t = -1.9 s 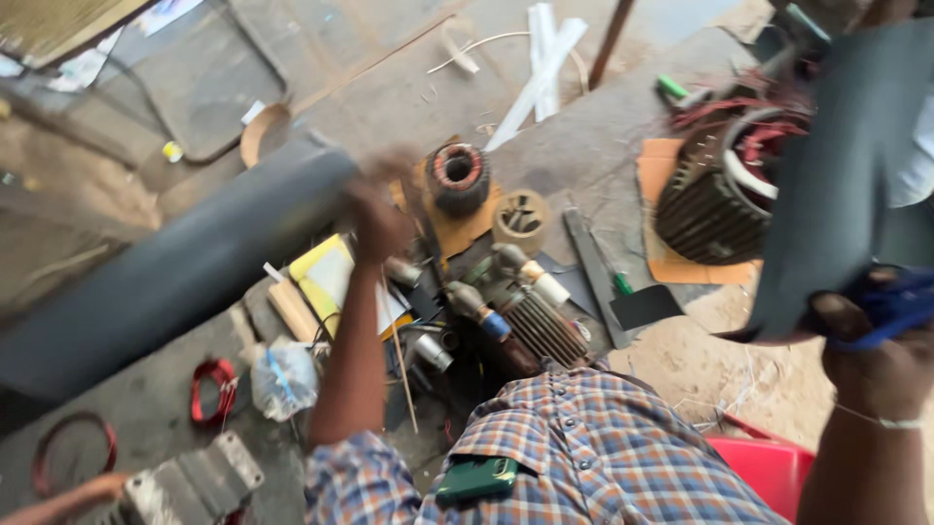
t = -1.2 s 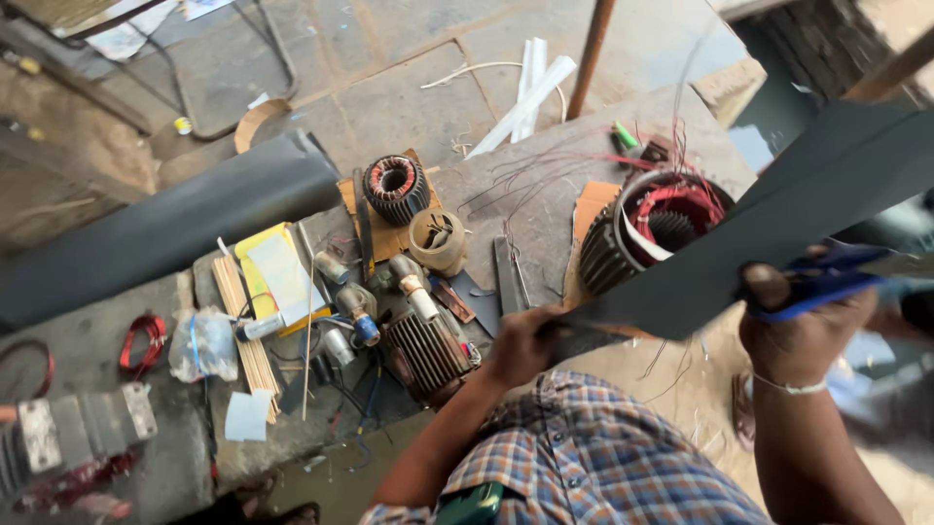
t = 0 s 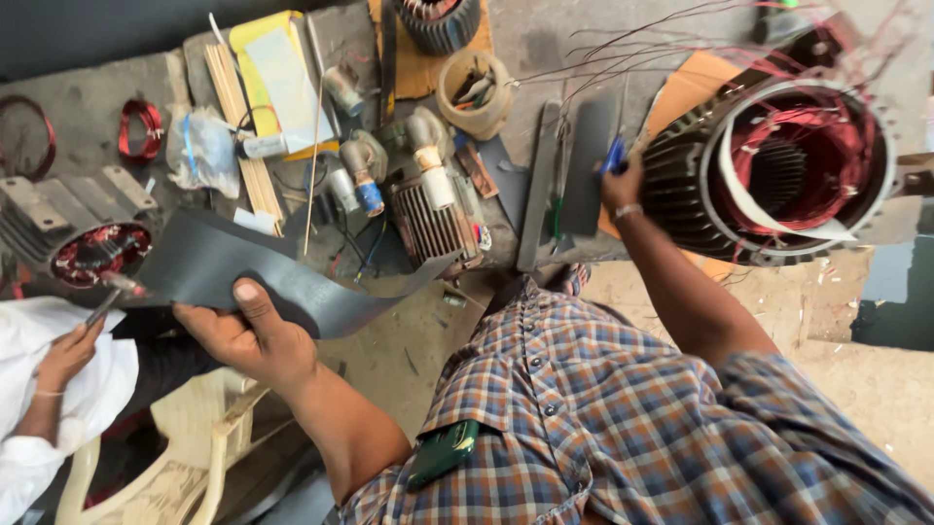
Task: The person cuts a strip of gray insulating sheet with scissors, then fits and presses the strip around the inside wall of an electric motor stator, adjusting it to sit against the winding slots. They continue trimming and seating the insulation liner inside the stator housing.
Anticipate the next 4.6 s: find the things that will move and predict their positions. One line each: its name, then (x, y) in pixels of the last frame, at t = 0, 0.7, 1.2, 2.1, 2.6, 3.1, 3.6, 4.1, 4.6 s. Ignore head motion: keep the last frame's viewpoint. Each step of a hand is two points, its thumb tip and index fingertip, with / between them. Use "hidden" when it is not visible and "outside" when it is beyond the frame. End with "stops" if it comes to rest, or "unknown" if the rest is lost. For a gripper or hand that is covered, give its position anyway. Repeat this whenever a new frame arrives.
gray insulating strip: (292, 284) (401, 106) (536, 138) (586, 210) (675, 225) (796, 242) (698, 183) (672, 157) (674, 136)
blue-handled scissors: (616, 149) (597, 136) (593, 137) (622, 161) stops
left hand: (239, 289)/(189, 270) (410, 124)/(384, 91) (526, 25)/outside (647, 251)/(595, 163) (755, 279)/(759, 261) (810, 253)/(813, 225) (749, 233)/(762, 216) (726, 217)/(729, 211) (732, 214)/(737, 206)
right hand: (593, 153)/(611, 148) (589, 153)/(603, 142) (576, 158)/(584, 138) (711, 333)/(703, 316) (855, 316)/(846, 298) (920, 290)/(926, 266) (871, 297)/(881, 289) (817, 275)/(819, 255) (819, 272)/(824, 264)

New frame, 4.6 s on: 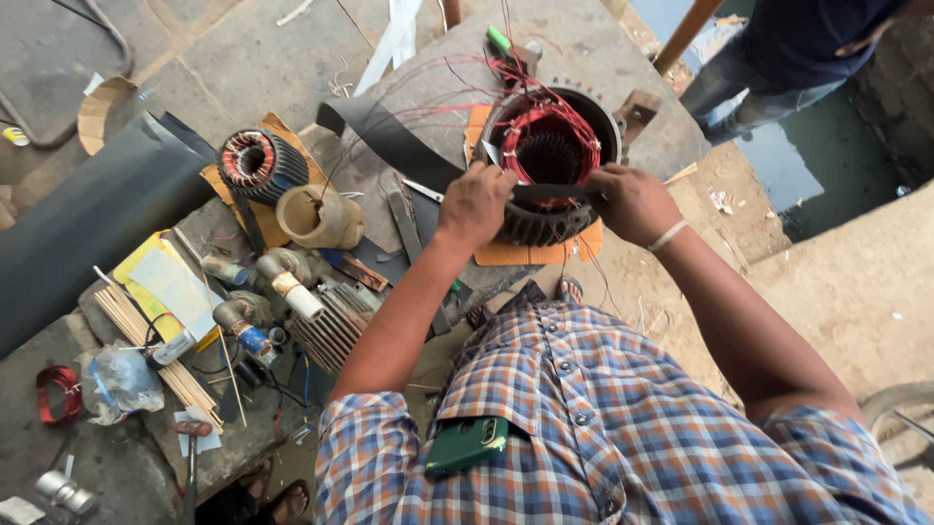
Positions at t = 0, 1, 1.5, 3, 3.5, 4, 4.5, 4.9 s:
gray insulating strip: (430, 165) (593, 224) (333, 406) (368, 212) (362, 213) (333, 200) (378, 177) (383, 173)
blue-handled scissors: (428, 193) (428, 193) (428, 193) (428, 193) (454, 233) (481, 272) (491, 275) (484, 269)
left hand: (509, 194)/(507, 187) (367, 289)/(362, 261) (306, 395)/(268, 356) (361, 271)/(346, 256) (356, 305)/(341, 293) (352, 254)/(339, 239) (435, 226)/(430, 208) (441, 224)/(439, 205)
right hand: (594, 199)/(592, 191) (811, 225)/(802, 205) (522, 274)/(491, 250) (493, 275)/(487, 264) (445, 216)/(444, 202) (486, 293)/(489, 285) (506, 310)/(498, 287) (494, 303)/(486, 286)

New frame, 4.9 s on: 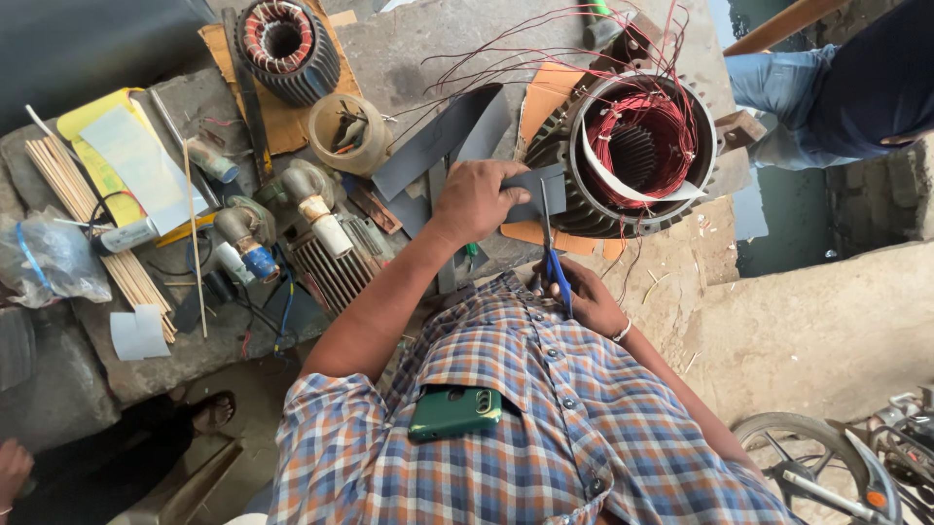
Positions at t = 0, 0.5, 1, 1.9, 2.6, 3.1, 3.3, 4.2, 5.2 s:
gray insulating strip: (479, 120) (470, 119) (459, 127) (460, 144) (488, 138) (513, 105) (536, 96) (536, 99) (550, 86)
blue-handled scissors: (552, 254) (543, 249) (523, 244) (510, 203) stops
left hand: (529, 196)/(527, 174) (520, 194)/(520, 171) (489, 198)/(488, 178) (498, 250)/(512, 199) (589, 193)/(594, 194) (576, 177)/(574, 180) (579, 178)/(579, 181) (592, 160)/(588, 165) (606, 188)/(599, 188)
right hand: (549, 289)/(536, 267) (539, 281)/(530, 272) (521, 274)/(516, 271) (515, 264)/(520, 225) (684, 221)/(677, 212) (659, 212)/(659, 207) (664, 214)/(663, 211) (636, 205)/(636, 202) (667, 207)/(662, 204)

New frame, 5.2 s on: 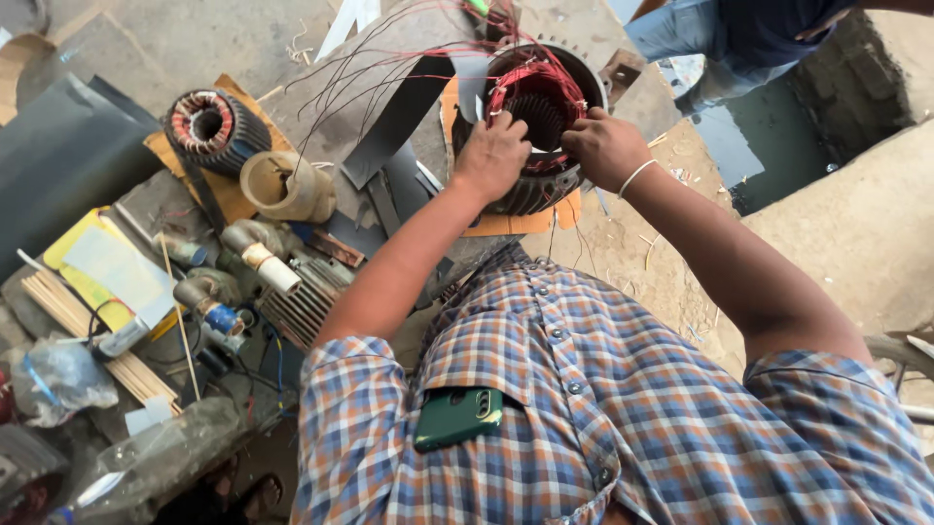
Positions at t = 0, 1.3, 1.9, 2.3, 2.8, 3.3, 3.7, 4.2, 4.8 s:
gray insulating strip: (430, 80) (482, 84) (456, 69) (430, 70) (418, 78) (431, 57) (467, 28) (500, 27) (499, 27)
left hand: (516, 155)/(512, 158) (553, 161)/(550, 160) (531, 152)/(536, 152) (528, 152)/(527, 158) (502, 138)/(504, 138) (500, 57)/(505, 47) (494, 58)/(488, 49) (485, 116)/(508, 95) (487, 118)/(483, 122)
right hand: (582, 154)/(576, 154) (654, 168)/(650, 158) (584, 156)/(579, 149) (573, 151)/(571, 146) (559, 158)/(559, 152) (519, 153)/(519, 149) (507, 145)/(511, 142) (507, 153)/(514, 138) (500, 139)/(503, 132)

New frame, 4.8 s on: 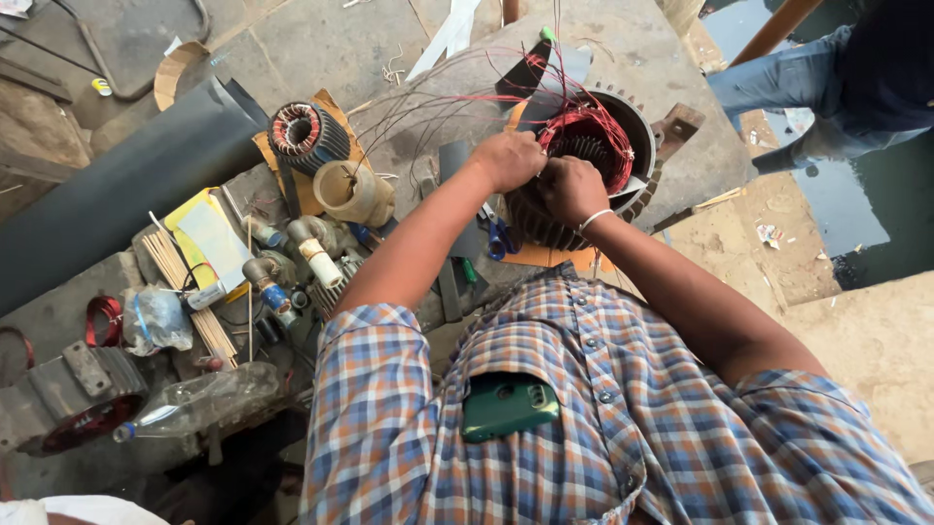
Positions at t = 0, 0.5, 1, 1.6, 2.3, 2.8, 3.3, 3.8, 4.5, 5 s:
left hand: (532, 162)/(529, 165) (538, 165)/(538, 169) (533, 163)/(531, 164) (537, 160)/(536, 161) (586, 196)/(578, 204) (596, 199)/(588, 203) (591, 194)/(592, 197) (583, 190)/(584, 189) (540, 173)/(539, 177) (538, 166)/(539, 168)
right hand: (541, 183)/(545, 177) (543, 184)/(545, 180) (540, 187)/(540, 178) (537, 186)/(539, 174) (596, 189)/(599, 189) (597, 185)/(598, 186) (598, 182)/(593, 179) (602, 188)/(603, 183) (548, 188)/(555, 179) (545, 186)/(548, 175)

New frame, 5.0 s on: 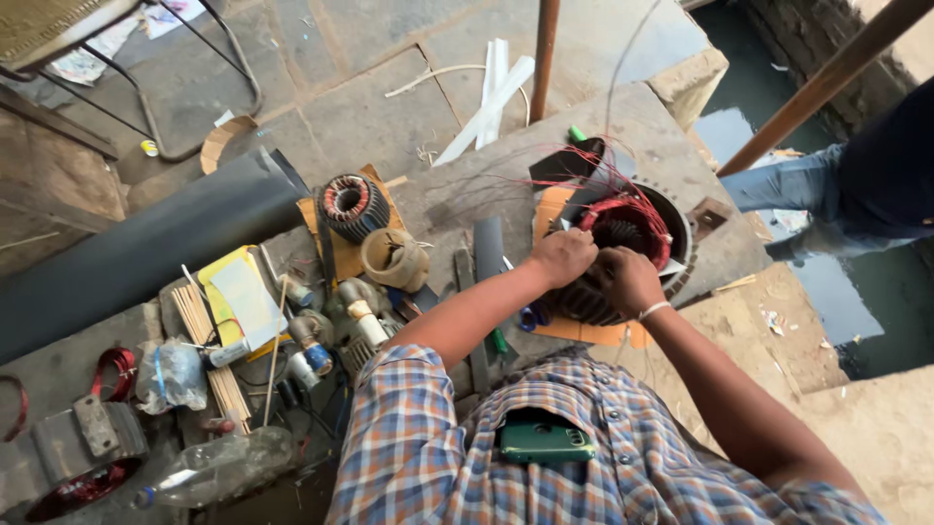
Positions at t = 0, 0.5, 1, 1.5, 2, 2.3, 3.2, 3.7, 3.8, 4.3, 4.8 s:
left hand: (590, 253)/(589, 255) (595, 258)/(594, 254) (584, 253)/(578, 255) (589, 255)/(589, 252) (581, 249)/(576, 252) (580, 248)/(583, 249) (583, 243)/(582, 245) (624, 276)/(623, 277) (625, 273)/(624, 276) (631, 283)/(631, 287) (636, 270)/(639, 270)
right hand: (596, 271)/(598, 261) (597, 268)/(598, 255) (586, 271)/(590, 257) (588, 268)/(590, 263) (580, 267)/(585, 261) (574, 273)/(577, 261) (579, 274)/(580, 262) (638, 274)/(637, 272) (642, 273)/(644, 273) (633, 274)/(643, 273) (659, 280)/(653, 271)

